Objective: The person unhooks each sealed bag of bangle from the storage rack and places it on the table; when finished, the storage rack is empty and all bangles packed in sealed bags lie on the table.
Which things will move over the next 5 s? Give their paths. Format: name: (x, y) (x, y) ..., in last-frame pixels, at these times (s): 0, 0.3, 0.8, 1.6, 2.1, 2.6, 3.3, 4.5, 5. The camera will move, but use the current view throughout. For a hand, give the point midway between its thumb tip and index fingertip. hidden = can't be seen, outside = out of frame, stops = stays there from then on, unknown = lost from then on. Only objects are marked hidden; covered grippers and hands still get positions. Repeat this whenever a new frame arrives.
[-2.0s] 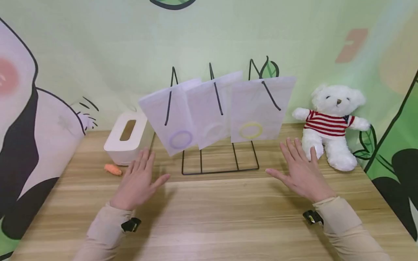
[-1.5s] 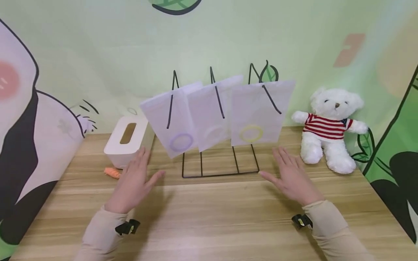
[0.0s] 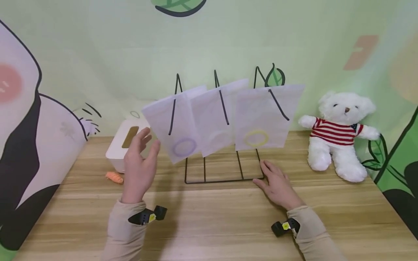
sealed bag with purple bangle: (174, 127) (174, 127) (174, 127) (175, 128) (176, 127) (177, 126) (177, 127) (176, 135) (174, 141)
left hand: (156, 134) (155, 130) (154, 127) (153, 125) (152, 122) (155, 124) (159, 129) (161, 124) (157, 126)

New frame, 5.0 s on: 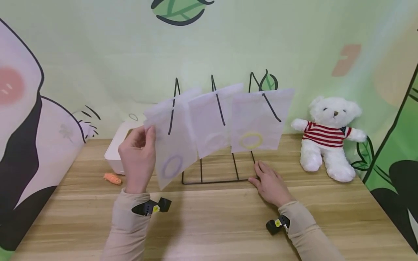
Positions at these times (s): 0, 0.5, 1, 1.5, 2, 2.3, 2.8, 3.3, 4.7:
sealed bag with purple bangle: (172, 142) (171, 147) (169, 149) (168, 151) (166, 155) (165, 156) (164, 160) (165, 162) (163, 166)
left hand: (156, 128) (152, 130) (151, 132) (150, 133) (147, 135) (146, 137) (145, 139) (145, 140) (141, 144)

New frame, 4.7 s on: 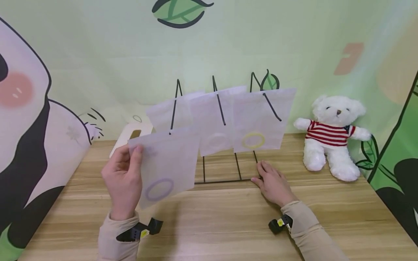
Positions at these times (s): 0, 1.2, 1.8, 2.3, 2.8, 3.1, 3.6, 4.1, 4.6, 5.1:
sealed bag with purple bangle: (165, 166) (150, 171) (140, 176) (135, 180) (134, 183) (132, 182) (129, 181) (128, 184) (128, 184) (129, 189)
left hand: (143, 144) (126, 151) (113, 153) (109, 156) (110, 156) (107, 157) (103, 158) (102, 158) (103, 161) (103, 164)

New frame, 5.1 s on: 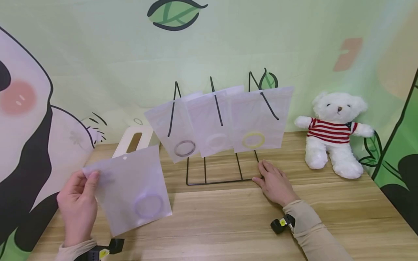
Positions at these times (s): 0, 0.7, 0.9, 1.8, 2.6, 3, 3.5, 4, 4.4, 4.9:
sealed bag with purple bangle: (130, 191) (133, 201) (136, 206) (140, 221) (141, 225) (136, 229) (134, 227) (136, 227) (150, 225) (150, 225)
left hand: (104, 167) (108, 172) (109, 173) (113, 185) (117, 194) (117, 196) (115, 197) (111, 193) (109, 192) (112, 174)

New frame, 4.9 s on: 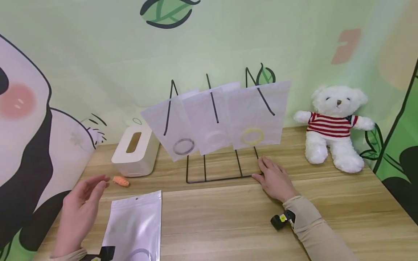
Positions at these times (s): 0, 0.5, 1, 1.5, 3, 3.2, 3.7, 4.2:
left hand: (112, 174) (123, 162) (128, 150) (139, 144) (147, 133) (149, 132) (151, 131) (154, 131)

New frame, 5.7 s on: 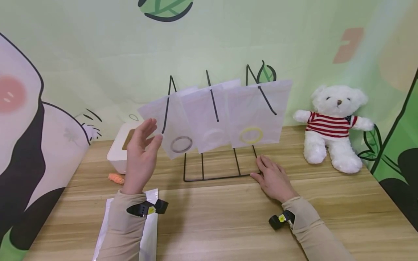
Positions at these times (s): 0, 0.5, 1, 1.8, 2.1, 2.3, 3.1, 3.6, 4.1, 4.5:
sealed bag with dark brown bangle: (169, 123) (169, 123) (169, 123) (170, 124) (171, 124) (170, 124) (172, 126) (170, 132) (169, 137) (168, 141)
left hand: (159, 127) (159, 128) (156, 128) (152, 126) (156, 126) (156, 129) (158, 123) (154, 126) (151, 129) (149, 131)

